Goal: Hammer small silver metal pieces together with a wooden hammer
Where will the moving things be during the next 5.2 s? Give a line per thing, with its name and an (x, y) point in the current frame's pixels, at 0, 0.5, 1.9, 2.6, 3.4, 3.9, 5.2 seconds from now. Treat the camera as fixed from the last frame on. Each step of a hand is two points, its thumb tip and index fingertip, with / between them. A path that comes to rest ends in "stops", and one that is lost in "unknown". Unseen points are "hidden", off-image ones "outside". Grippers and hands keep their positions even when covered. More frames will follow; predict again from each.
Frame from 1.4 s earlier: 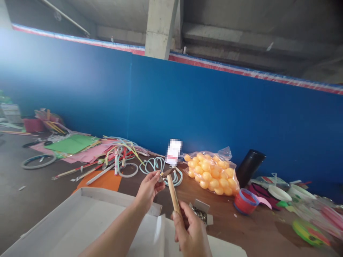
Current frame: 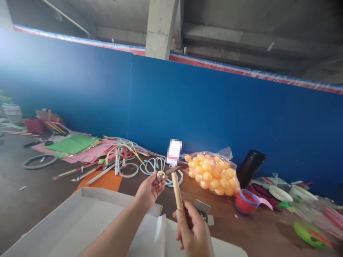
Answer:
small hammer with wooden handle: (178, 199) (178, 199) (172, 211) (169, 217) stops
right hand: (178, 209)/(176, 202) (178, 209)/(175, 202) (176, 224)/(171, 214) (173, 226)/(170, 220) (202, 209)/(197, 210) (203, 210)/(199, 213) (204, 206)/(201, 205)

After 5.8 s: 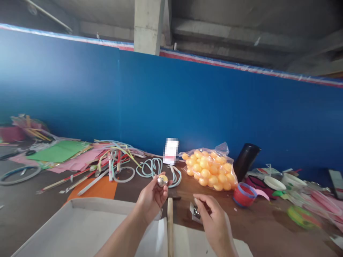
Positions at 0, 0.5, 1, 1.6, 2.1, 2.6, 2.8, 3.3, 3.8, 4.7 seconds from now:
yellow ball studded with silver tacks: (162, 181) (165, 182) (169, 185) (169, 186) stops
silver thumbtack: (194, 197) (173, 178) (171, 188) (170, 189) hidden hidden hidden hidden hidden hidden
left hand: (158, 177)/(163, 175) (162, 179)/(167, 176) (166, 182)/(170, 183) (168, 184)/(170, 183) (168, 184)/(170, 182) (168, 184)/(170, 183) (168, 184)/(170, 183) (168, 184)/(170, 182) (168, 184)/(170, 182) (170, 186)/(172, 186)
right hand: (197, 200)/(194, 198) (176, 178)/(174, 180) (176, 186)/(174, 186) (176, 187)/(175, 188) (176, 186)/(175, 189) (176, 187)/(175, 190) (176, 187)/(175, 190) (176, 187)/(175, 191) (175, 186)/(175, 191) (175, 189)/(177, 195)

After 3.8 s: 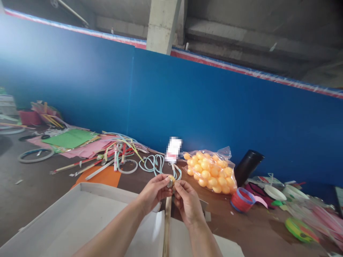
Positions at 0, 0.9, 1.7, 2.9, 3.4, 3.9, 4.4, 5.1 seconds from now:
small hammer with wooden handle: (167, 218) (167, 218) (167, 215) (183, 205) (178, 200) (180, 198) stops
yellow ball studded with silver tacks: (170, 181) (171, 184) (166, 176) stops
left hand: (170, 179)/(172, 178) (172, 181)/(174, 181) (163, 172)/(165, 173) (161, 172)/(163, 172) (164, 172)/(164, 170) stops
right hand: (177, 182)/(176, 186) (176, 184)/(177, 190) (164, 223)/(167, 213) (180, 204)/(178, 196) (178, 203)/(179, 187) stops

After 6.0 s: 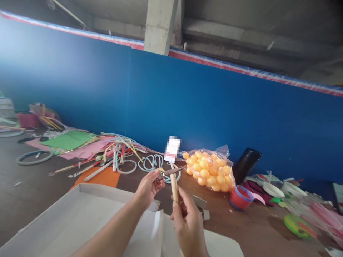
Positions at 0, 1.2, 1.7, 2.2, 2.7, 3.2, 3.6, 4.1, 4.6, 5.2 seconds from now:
small hammer with wooden handle: (176, 198) (174, 198) (173, 199) (174, 199) (173, 199) (177, 197) (180, 196) (176, 198) (174, 199) (176, 213)
right hand: (175, 202)/(176, 185) (175, 202)/(175, 186) (175, 202)/(175, 186) (175, 202)/(175, 186) (175, 202)/(176, 186) (176, 201)/(178, 186) (179, 199)/(181, 186) (176, 201)/(177, 186) (175, 202)/(177, 186) (174, 205)/(174, 194)

